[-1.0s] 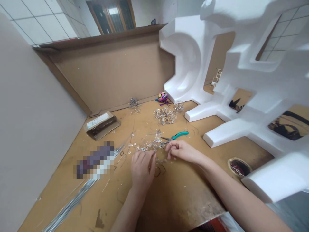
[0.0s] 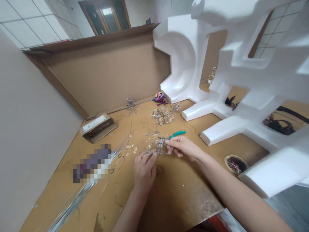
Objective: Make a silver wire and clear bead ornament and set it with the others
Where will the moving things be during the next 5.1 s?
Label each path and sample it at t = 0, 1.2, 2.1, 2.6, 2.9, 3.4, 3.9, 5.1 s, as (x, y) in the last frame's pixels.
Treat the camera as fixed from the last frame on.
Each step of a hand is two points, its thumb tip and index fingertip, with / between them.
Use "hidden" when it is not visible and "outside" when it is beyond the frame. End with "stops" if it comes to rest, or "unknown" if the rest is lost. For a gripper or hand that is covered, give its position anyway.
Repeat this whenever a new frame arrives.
silver wire and clear bead ornament: (156, 145) (161, 143) (158, 145) (156, 146) (157, 146) (157, 146) (154, 147) (167, 162)
left hand: (152, 161)/(159, 153) (153, 154)/(154, 147) (149, 156)/(149, 145) (142, 150)/(145, 146) (146, 154)/(147, 146) (152, 154)/(148, 145) (143, 150)/(144, 147) (160, 158)/(161, 153)
right hand: (166, 141)/(169, 149) (172, 139)/(176, 140) (170, 143)/(174, 142) (169, 137)/(165, 143) (167, 139)/(166, 145) (166, 140)/(166, 145) (165, 141)/(160, 144) (161, 169)/(158, 155)

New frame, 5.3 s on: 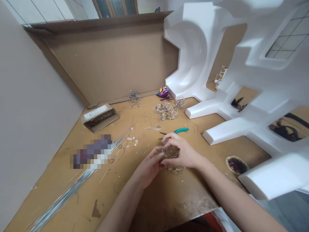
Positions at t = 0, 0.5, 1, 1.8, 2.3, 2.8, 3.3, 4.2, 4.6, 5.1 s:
silver wire and clear bead ornament: (172, 159) (175, 165) (174, 157) (177, 155) (173, 156) (171, 154) (168, 157) (165, 155) (162, 156) (135, 139)
left hand: (164, 153)/(166, 149) (163, 155)/(167, 146) (162, 155)/(165, 145) (167, 164)/(171, 166) (166, 158)/(169, 159) (167, 160)/(167, 159) (171, 165)/(171, 169) (172, 172)/(173, 173) (159, 159)/(162, 163) (134, 141)/(135, 143)
right hand: (163, 163)/(163, 151) (167, 149)/(173, 152) (171, 138)/(180, 144) (170, 136)/(178, 141) (166, 136)/(172, 141) (160, 139)/(165, 140) (157, 144)/(161, 142) (154, 136)/(154, 137) (164, 122)/(163, 123) (155, 167)/(159, 166)

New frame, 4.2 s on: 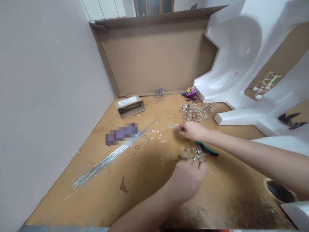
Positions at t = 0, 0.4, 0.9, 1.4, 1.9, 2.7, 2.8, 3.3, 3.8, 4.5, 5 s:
silver wire and clear bead ornament: (194, 155) (195, 154) (167, 132) (171, 136) (180, 140) (182, 142) (182, 142) (184, 142) (193, 146) (182, 138) (182, 139)
short curved brown tie wire: hidden hidden (178, 165) (193, 150) (191, 150) (190, 149) (190, 149) (191, 149) (189, 147) (186, 145) (187, 144)
left hand: (201, 173)/(202, 174) (192, 156)/(193, 160) (167, 132)/(166, 135) (176, 139)/(175, 140) (186, 146)/(185, 149) (191, 149)/(190, 151) (191, 150)/(192, 151) (191, 153)/(193, 150) (198, 164)/(199, 162) (185, 147)/(188, 143) (185, 147)/(186, 147)
right hand: (182, 134)/(181, 134) (195, 122)/(193, 122) (180, 163)/(184, 164) (193, 149)/(194, 150) (194, 153)/(195, 153) (194, 151)/(192, 153) (193, 150)/(191, 152) (194, 150)/(191, 152) (203, 161)/(200, 160) (189, 142)/(188, 146) (191, 144)/(189, 144)

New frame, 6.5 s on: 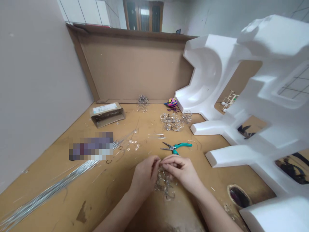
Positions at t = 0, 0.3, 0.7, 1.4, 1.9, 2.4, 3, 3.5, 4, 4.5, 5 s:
silver wire and clear bead ornament: (166, 182) (164, 180) (165, 185) (165, 183) (163, 182) (166, 188) (167, 183) (168, 183) (171, 186) (166, 185) (167, 181)
left hand: (158, 163)/(160, 164) (159, 165)/(162, 167) (162, 167)/(164, 169) (163, 166)/(164, 166) (162, 163)/(165, 166) (168, 170)/(167, 171) (165, 165)/(163, 167) (165, 168)/(165, 169) (168, 173)/(166, 176) (165, 167)/(164, 170) (163, 162)/(161, 165)
right hand: (164, 166)/(161, 167) (165, 161)/(164, 157) (163, 170)/(162, 170) (165, 161)/(165, 164) (165, 162)/(165, 164) (167, 168)/(164, 168) (168, 160)/(166, 160) (170, 159)/(167, 160) (170, 161)/(168, 164) (173, 155)/(172, 155) (167, 165)/(167, 167)

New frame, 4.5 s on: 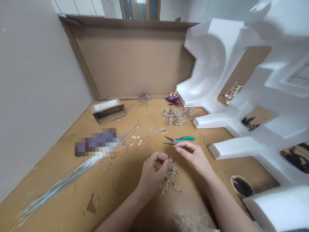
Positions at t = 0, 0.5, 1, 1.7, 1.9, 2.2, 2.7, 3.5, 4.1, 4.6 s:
left hand: (168, 160)/(167, 163) (166, 155)/(164, 158) (168, 164)/(172, 164) (166, 161)/(169, 160) (167, 162)/(170, 161) (168, 164)/(170, 164) (166, 162)/(169, 157) (169, 164)/(168, 154) (165, 159)/(168, 159) (165, 159)/(169, 153)
right hand: (176, 148)/(174, 149) (171, 158)/(170, 160) (170, 161)/(168, 162) (169, 154)/(169, 162) (169, 156)/(169, 164) (169, 160)/(170, 162) (170, 161)/(173, 161) (173, 155)/(170, 156) (171, 157)/(166, 159) (173, 157)/(167, 158)

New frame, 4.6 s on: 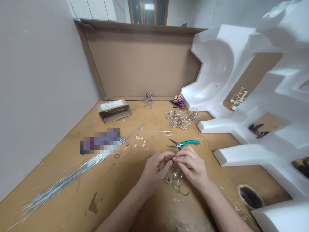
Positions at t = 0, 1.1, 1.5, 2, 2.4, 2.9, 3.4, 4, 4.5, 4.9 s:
silver wire and clear bead ornament: (174, 175) (169, 161) (175, 180) (178, 182) (177, 180) (177, 178) (177, 181) (175, 178) (174, 176) (173, 174)
left hand: (170, 162)/(174, 155) (156, 148)/(158, 150) (168, 157)/(170, 161) (171, 163)/(175, 164) (170, 160)/(174, 163) (174, 163)/(174, 164) (171, 163)/(172, 163) (169, 161)/(169, 162) (170, 159)/(169, 159) (169, 162)/(170, 160)
right hand: (179, 160)/(173, 161) (182, 159)/(181, 161) (174, 163)/(173, 164) (174, 166)/(174, 166) (175, 166)/(172, 156) (176, 163)/(177, 162) (174, 167)/(175, 167) (175, 163)/(174, 164) (177, 160)/(172, 161) (176, 161)/(171, 161)

